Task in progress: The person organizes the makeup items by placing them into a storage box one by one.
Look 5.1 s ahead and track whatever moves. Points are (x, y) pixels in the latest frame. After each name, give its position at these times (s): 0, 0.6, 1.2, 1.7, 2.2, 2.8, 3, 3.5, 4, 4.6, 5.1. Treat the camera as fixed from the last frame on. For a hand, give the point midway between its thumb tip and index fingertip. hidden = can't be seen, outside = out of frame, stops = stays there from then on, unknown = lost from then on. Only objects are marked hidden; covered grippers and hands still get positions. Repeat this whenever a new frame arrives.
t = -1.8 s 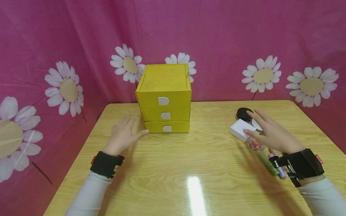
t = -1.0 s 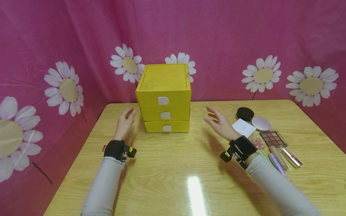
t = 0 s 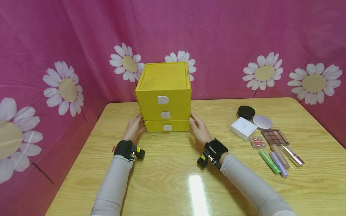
yellow three-drawer storage box: (164, 97) (164, 97) (167, 96) (175, 96) (183, 95) (193, 94) (195, 94) (199, 93) stops
yellow drawer with white handle: (163, 98) (163, 99) (166, 98) (174, 98) (183, 98) (193, 96) (195, 96) (200, 95) stops
left hand: (147, 113) (147, 112) (149, 113) (156, 112) (162, 112) (169, 111) (171, 111) (174, 110) (175, 110) (175, 114) (175, 117)
right hand: (191, 114) (191, 114) (193, 114) (201, 114) (208, 114) (216, 114) (218, 113) (221, 112) stops

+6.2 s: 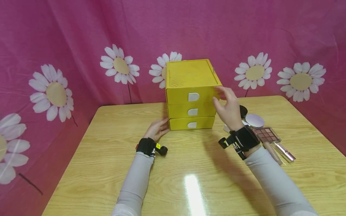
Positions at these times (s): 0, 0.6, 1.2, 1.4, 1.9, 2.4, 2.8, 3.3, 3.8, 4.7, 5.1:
yellow drawer with white handle: (194, 95) (194, 95) (194, 96) (194, 96) (196, 103) (198, 107) (199, 110) (199, 113) stops
right hand: (215, 93) (193, 97) (192, 97) (192, 98) (193, 105) (195, 113) (197, 119) (198, 124) (198, 127) (223, 112) (234, 106)

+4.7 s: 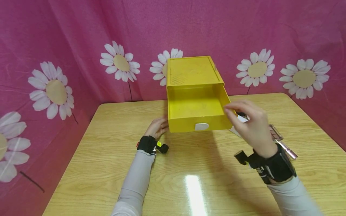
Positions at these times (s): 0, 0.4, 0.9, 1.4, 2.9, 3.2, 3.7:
white square box: (237, 127) (237, 127) (238, 126) (238, 126) (241, 101) (239, 82) (208, 76)
right hand: (225, 110) (236, 104) (232, 120) (231, 123) (235, 100) (233, 84) (203, 81)

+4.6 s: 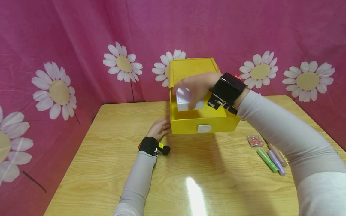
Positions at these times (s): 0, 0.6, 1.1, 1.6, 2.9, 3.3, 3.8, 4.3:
right hand: (182, 103) (182, 108) (181, 107) (180, 103) (215, 83) (238, 86) (238, 100) (237, 108)

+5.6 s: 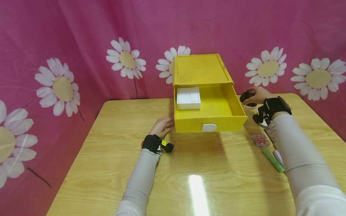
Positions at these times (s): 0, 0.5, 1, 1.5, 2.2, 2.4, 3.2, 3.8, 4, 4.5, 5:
round black-lidded powder jar: (248, 100) (254, 73) (235, 74) (220, 85) (217, 98) (216, 99) (215, 100) (213, 99) (212, 98) (211, 96) (211, 95)
right hand: (243, 98) (247, 74) (229, 75) (214, 88) (212, 100) (211, 102) (212, 103) (210, 102) (209, 101) stops

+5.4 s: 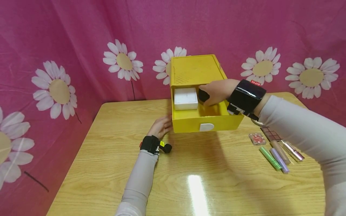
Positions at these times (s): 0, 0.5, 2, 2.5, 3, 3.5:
round lilac compact: (259, 122) (259, 122) (259, 122) (258, 117) (258, 117) (257, 99)
right hand: (202, 98) (222, 77) (255, 115) (255, 117) (255, 116) (250, 99)

